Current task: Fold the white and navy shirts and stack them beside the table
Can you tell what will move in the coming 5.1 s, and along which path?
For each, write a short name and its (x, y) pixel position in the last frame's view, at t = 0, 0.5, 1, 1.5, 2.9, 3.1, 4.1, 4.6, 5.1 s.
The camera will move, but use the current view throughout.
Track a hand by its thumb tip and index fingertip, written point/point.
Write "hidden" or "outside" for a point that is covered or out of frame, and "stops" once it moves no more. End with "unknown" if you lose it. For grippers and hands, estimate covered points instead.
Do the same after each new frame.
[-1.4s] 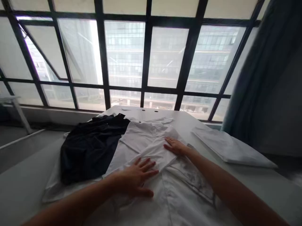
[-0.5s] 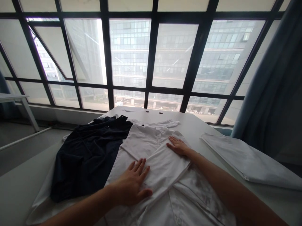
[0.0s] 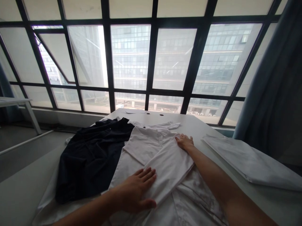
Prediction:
white button-up shirt: (161, 176) (164, 187) (162, 177) (165, 184) (189, 215) (187, 211) outside (184, 205) (167, 163)
left hand: (158, 210)/(159, 177) (154, 192)/(154, 170) (153, 178)/(150, 161) (151, 190)/(149, 168) (163, 192)/(163, 178) (179, 209)/(179, 200) outside (170, 225)/(166, 192) (153, 158)/(152, 151)
right hand: (176, 137)/(179, 135) (155, 175)/(151, 159) (162, 150)/(162, 142) (193, 151)/(196, 148) (222, 188)/(221, 185) (204, 190)/(197, 180) outside (209, 224)/(204, 189) (182, 160)/(184, 157)

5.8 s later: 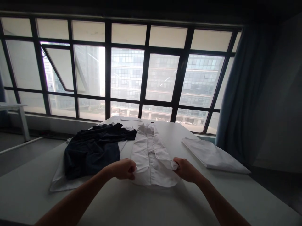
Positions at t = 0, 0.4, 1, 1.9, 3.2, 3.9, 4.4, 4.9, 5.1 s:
white button-up shirt: (150, 157) (152, 153) (151, 159) (149, 162) (159, 189) (157, 185) stops
left hand: (133, 181)/(131, 177) (129, 155)/(132, 155) (140, 184)/(139, 179) (139, 175)/(143, 163) (150, 187)/(153, 180) unknown
right hand: (173, 169)/(175, 170) (177, 162)/(175, 156) (168, 189)/(166, 180) (160, 173)/(161, 175) (165, 171)/(163, 165) (159, 155)/(158, 156) (156, 167)/(156, 157) (165, 218)/(155, 179) outside/(150, 212)

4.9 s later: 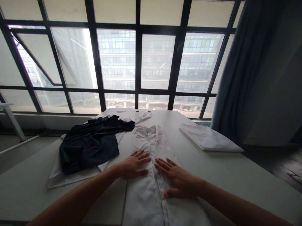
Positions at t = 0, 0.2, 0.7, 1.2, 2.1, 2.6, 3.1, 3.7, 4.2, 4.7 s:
white button-up shirt: (155, 171) (155, 171) (155, 165) (153, 156) (151, 152) (151, 155) (152, 155) (151, 153) (154, 143) (154, 151)
left hand: (148, 173)/(152, 159) (149, 173)/(152, 158) (146, 165)/(151, 160) (145, 136)/(142, 130) (147, 135)/(144, 130) (148, 140)/(146, 135) (134, 149)/(139, 145) (137, 159)/(143, 150) (143, 138)/(144, 146) (141, 145)/(137, 150)
right hand: (164, 199)/(153, 165) outside/(149, 195) (159, 143)/(158, 137) (152, 138)/(154, 132) (153, 128)/(158, 125) (157, 138)/(156, 136) (169, 146)/(164, 141) (166, 160)/(160, 157) (169, 136)/(169, 146) (166, 140)/(166, 141)

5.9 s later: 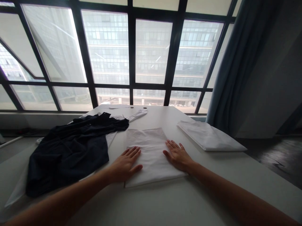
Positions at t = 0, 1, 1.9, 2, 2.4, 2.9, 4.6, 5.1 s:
white button-up shirt: (152, 157) (156, 178) (156, 180) (154, 182) (157, 176) (154, 173) (173, 154) (185, 149)
left hand: (142, 166)/(142, 151) (131, 150)/(129, 145) (141, 160)/(143, 151) (146, 172)/(148, 157) (135, 155)/(136, 146) (132, 155)/(135, 147) (136, 158)/(139, 148) (134, 158)/(137, 151)
right hand: (163, 151)/(165, 143) (168, 150)/(169, 146) (157, 156)/(153, 145) (152, 167)/(147, 153) (163, 147)/(164, 140) (167, 144)/(169, 138) (182, 134)/(182, 134) unknown

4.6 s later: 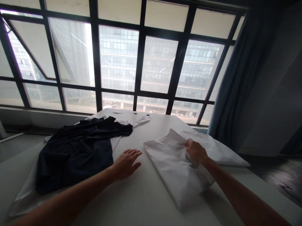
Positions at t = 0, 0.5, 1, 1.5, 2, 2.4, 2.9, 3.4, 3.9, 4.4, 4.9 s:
white button-up shirt: (176, 164) (188, 159) (201, 154) (215, 149) stops
navy shirt: (78, 152) (78, 152) (78, 152) (78, 152) (78, 152) (80, 146) (79, 145) (111, 171) (122, 173) (140, 175) (145, 168)
left hand: (141, 164)/(144, 155) (139, 164)/(142, 158) (138, 163)/(142, 157) (139, 163)/(140, 156) (137, 164)/(139, 157) (111, 154)/(109, 150) (111, 144)/(110, 147) (152, 213)/(153, 221) (116, 156)/(116, 157) (123, 163)/(126, 160) (108, 142)/(99, 154)

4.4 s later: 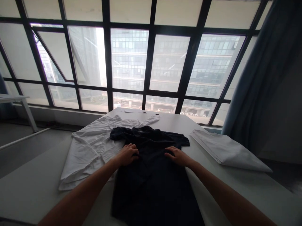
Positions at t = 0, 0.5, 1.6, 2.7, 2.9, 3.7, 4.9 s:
navy shirt: (152, 169) (158, 164) (158, 159) (158, 145) (155, 176) (156, 177) (151, 166)
left hand: (137, 158)/(140, 156) (126, 139)/(118, 149) (126, 145)/(122, 145) (107, 132)/(109, 134) unknown
right hand: (168, 154)/(166, 148) (179, 157)/(178, 150) (188, 171)/(181, 160) unknown

